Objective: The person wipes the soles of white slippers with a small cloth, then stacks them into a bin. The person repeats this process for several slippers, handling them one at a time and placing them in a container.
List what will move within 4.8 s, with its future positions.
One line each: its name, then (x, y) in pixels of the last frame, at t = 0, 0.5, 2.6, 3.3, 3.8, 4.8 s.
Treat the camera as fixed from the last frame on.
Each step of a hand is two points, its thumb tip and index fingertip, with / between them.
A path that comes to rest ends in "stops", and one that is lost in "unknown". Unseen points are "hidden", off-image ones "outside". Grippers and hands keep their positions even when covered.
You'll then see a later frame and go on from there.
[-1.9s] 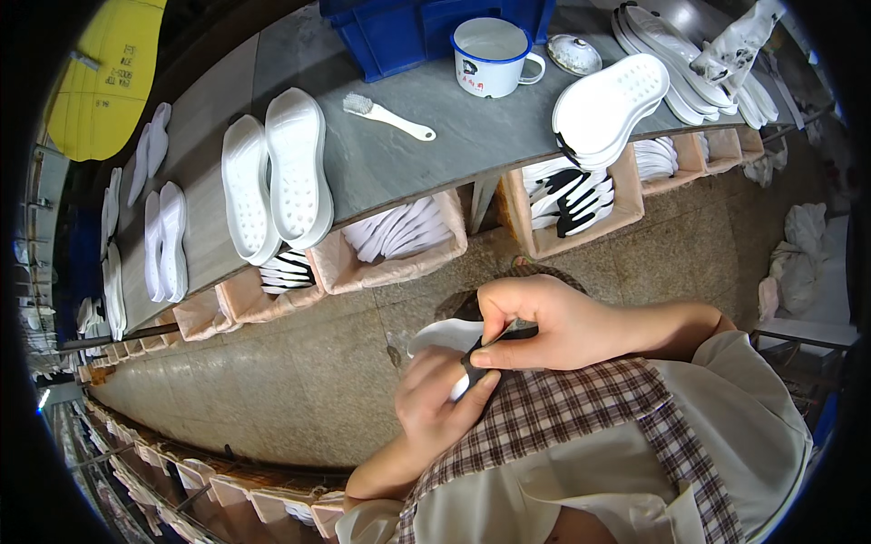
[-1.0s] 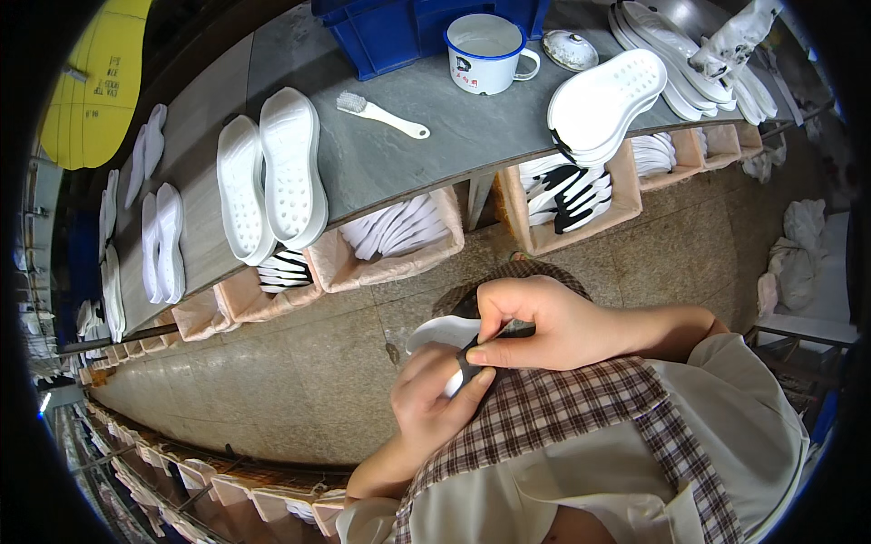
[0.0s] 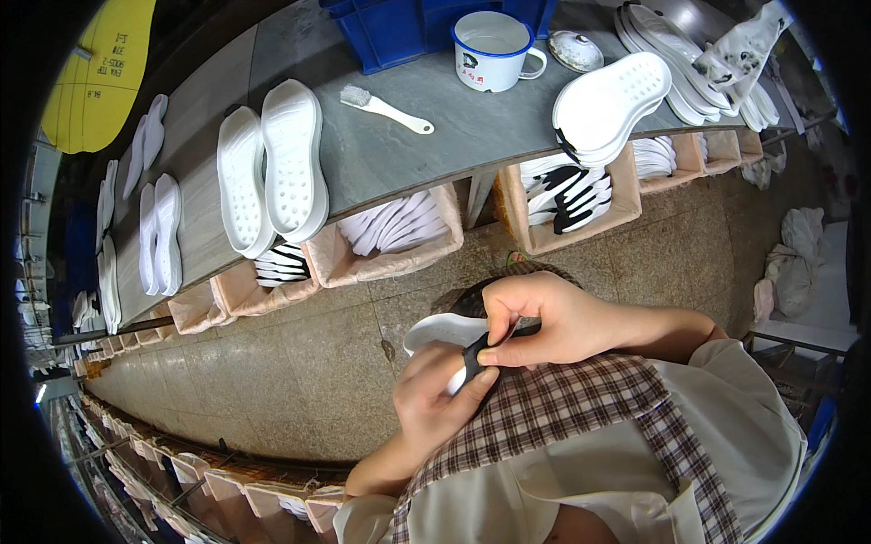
right hand: (486, 361)/(500, 342) (486, 358)/(498, 339) (490, 354)/(503, 334) (490, 339)/(502, 325) (490, 338)/(505, 327) (480, 354)/(494, 333)

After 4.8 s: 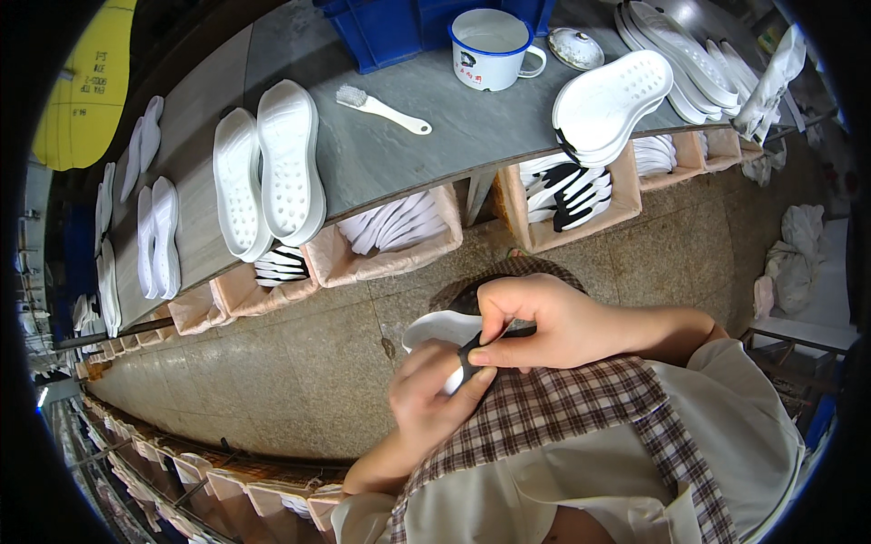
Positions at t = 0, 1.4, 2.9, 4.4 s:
white shoe sole with black heel: (449, 343) (477, 332) (483, 310) (360, 312)
stained white cloth: (769, 87) (769, 87) (665, 117) (414, 269)
small dark sandpaper piece: (516, 329) hidden (439, 59) (439, 59)
left hand: (488, 369)/(476, 352) (436, 333)/(427, 309) (467, 310)/(456, 291) (417, 293)/(398, 283)
right hand: (478, 361)/(492, 340) (585, 105)/(593, 83) (642, 60)/(635, 57) (405, 282)/(388, 266)

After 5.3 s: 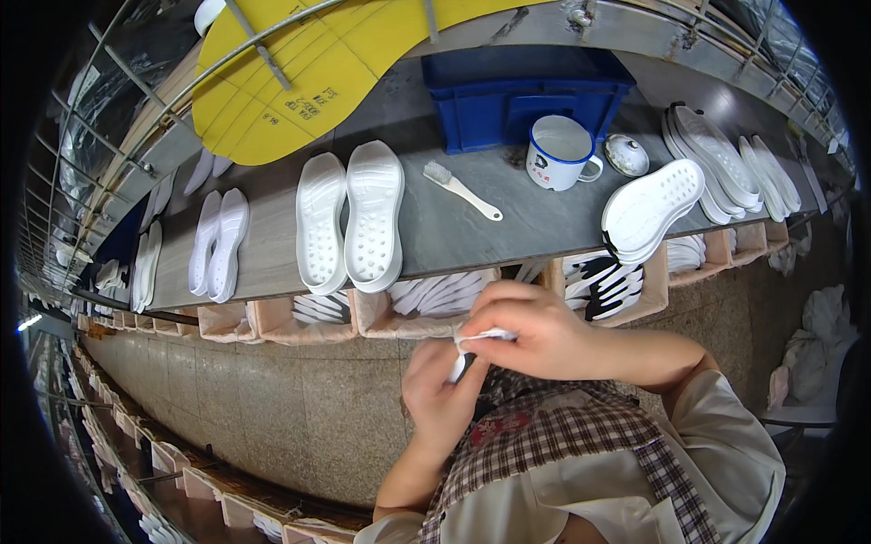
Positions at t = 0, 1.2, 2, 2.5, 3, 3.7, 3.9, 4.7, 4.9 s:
white shoe sole with black heel: (463, 359) (461, 371) (321, 287) (338, 233) stops
white shoe sole with black heel: (652, 205) (652, 205) (652, 205) (648, 206) (654, 198) (547, 312) (532, 322) (473, 370) (480, 363)
stained white cloth: (487, 335) (470, 334) (543, 192) (543, 192) (543, 192) (543, 192) (543, 192) (531, 192) (507, 204)
left hand: (484, 355)/(468, 350) (479, 376)/(462, 357) (386, 346)/(376, 345) (395, 273)/(379, 240) (470, 316)/(468, 286) (551, 354)/(530, 300) (533, 367)/(511, 327) (476, 386)/(458, 384) (483, 379)/(466, 377)
right hand: (478, 345)/(476, 331) (498, 325)/(489, 308) (599, 259)/(604, 251) (643, 201)/(644, 183) (627, 173)/(628, 165) (489, 312)/(465, 306) (480, 338)/(455, 334) (555, 210)/(559, 199) (532, 230)/(530, 216)

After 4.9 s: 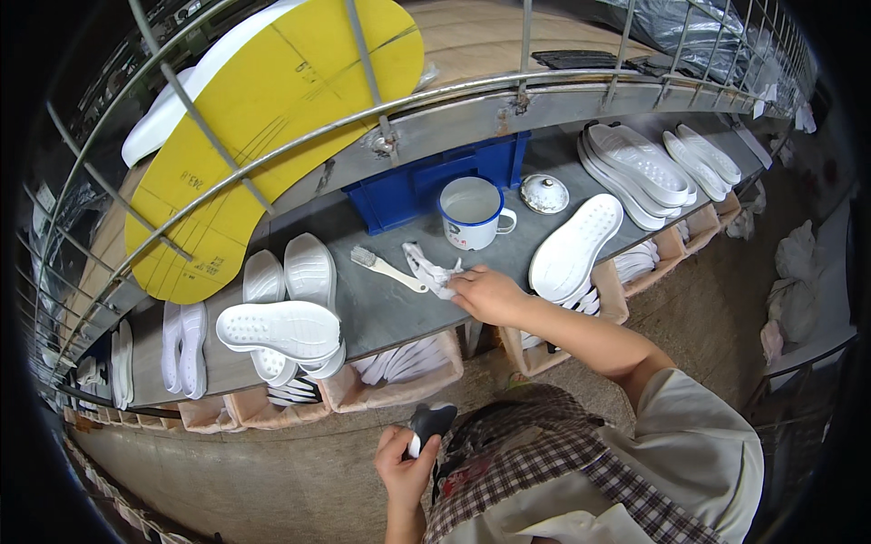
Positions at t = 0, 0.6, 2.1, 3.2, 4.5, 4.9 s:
white shoe sole with black heel: (431, 426) (428, 426) (437, 412) (435, 460) (444, 464) (444, 463)
small dark sandpaper piece: hidden (406, 218) (466, 193) (453, 431) (468, 442) (469, 445)
left hand: (438, 439)/(422, 440) (439, 442)/(422, 449) (448, 427)/(433, 417) (455, 467)/(443, 450) (473, 473)/(463, 465) (471, 474)/(460, 460)
right hand: (460, 292)/(457, 278) (420, 233)/(412, 224) (470, 193)/(467, 187) (446, 451)/(448, 435) (451, 455)/(469, 439) (455, 461)/(469, 445)

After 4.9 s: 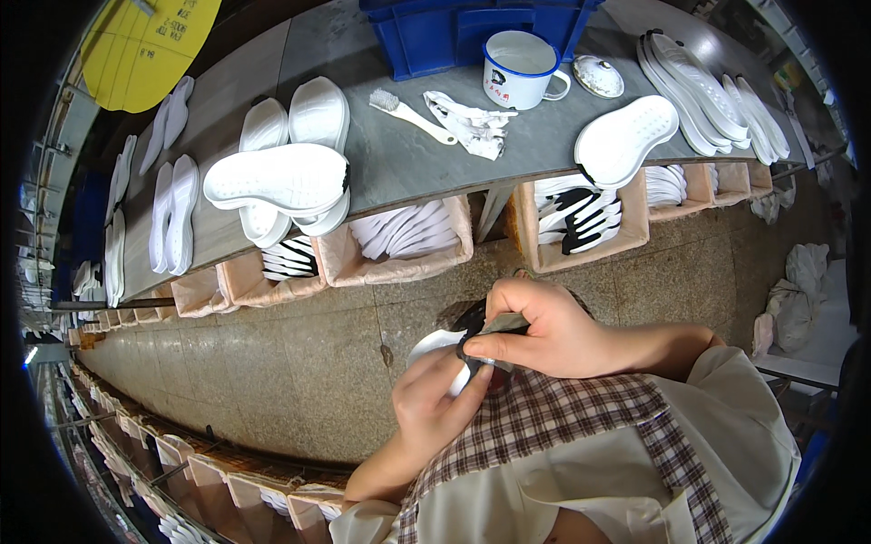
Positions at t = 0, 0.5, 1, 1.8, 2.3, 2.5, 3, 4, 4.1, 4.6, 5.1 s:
white shoe sole with black heel: (453, 354) (454, 354) (453, 352) (453, 353) (457, 355) (459, 355) (431, 322) (412, 308) (404, 303) (407, 276) (407, 287)
stained white cloth: (471, 125) (471, 125) (471, 125) (471, 125) (471, 125) (471, 125) (471, 125) (471, 125) (440, 108) (494, 269) (439, 263)
small dark sandpaper piece: (501, 330) (504, 332) (500, 332) (501, 323) (508, 319) (505, 322) (539, 183) (440, 81) (438, 80) (421, 70) (421, 70)
left hand: (484, 372)/(475, 351) (483, 373)/(471, 349) (482, 372)/(472, 351) (477, 376)/(467, 353) (479, 377)/(465, 356) (481, 377)/(467, 356) (438, 358)/(415, 331) (414, 329)/(401, 313) (407, 320)/(394, 306) (418, 297)/(402, 289) (427, 306)/(407, 284)
right hand: (472, 352)/(491, 333) (477, 352)/(494, 334) (475, 357)/(494, 337) (473, 344)/(495, 334) (477, 336)/(494, 327) (473, 335)/(490, 325) (545, 180)/(540, 163) (439, 101)/(439, 97) (439, 100)/(432, 97) (433, 246)/(412, 223) (421, 288)/(406, 274)

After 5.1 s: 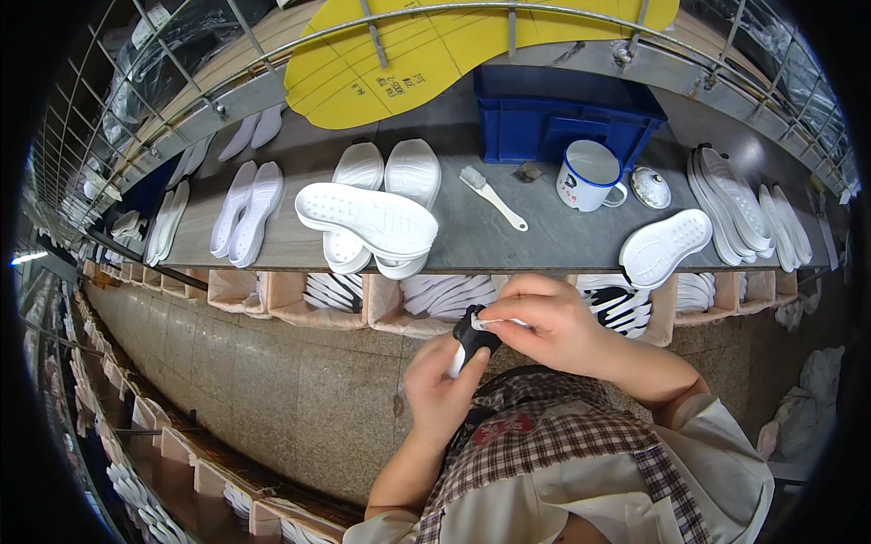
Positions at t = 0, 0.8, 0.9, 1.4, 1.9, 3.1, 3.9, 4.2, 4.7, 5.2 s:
white shoe sole with black heel: (472, 337) (477, 347) (469, 352) (447, 366) (316, 228) (360, 215) stops
white shoe sole with black heel: (664, 246) (664, 246) (664, 246) (664, 246) (664, 246) (478, 337) (464, 355) (476, 358) (483, 364) (491, 378)
stained white cloth: (501, 324) (536, 308) (562, 285) (526, 174) (526, 196) stops
small dark sandpaper piece: (527, 173) (527, 173) (527, 173) hidden hidden hidden (515, 154) (590, 153) (593, 161) (548, 324)
left hand: (485, 355)/(474, 334) (481, 369)/(470, 347) (472, 378)/(460, 355) (449, 395)/(429, 376) (367, 267)/(370, 251) (514, 371)/(510, 333) (468, 380)/(459, 349) (485, 374)/(478, 356) (503, 379)/(491, 358) (504, 391)/(498, 364)
right hand: (492, 337)/(485, 323) (525, 308)/(517, 292) (545, 264)/(540, 246) (526, 183)/(522, 160) (669, 250)/(673, 241) (574, 253)/(561, 270) (524, 155)/(525, 146) (590, 156)/(589, 146) (595, 157)/(594, 151) (533, 335)/(533, 323)

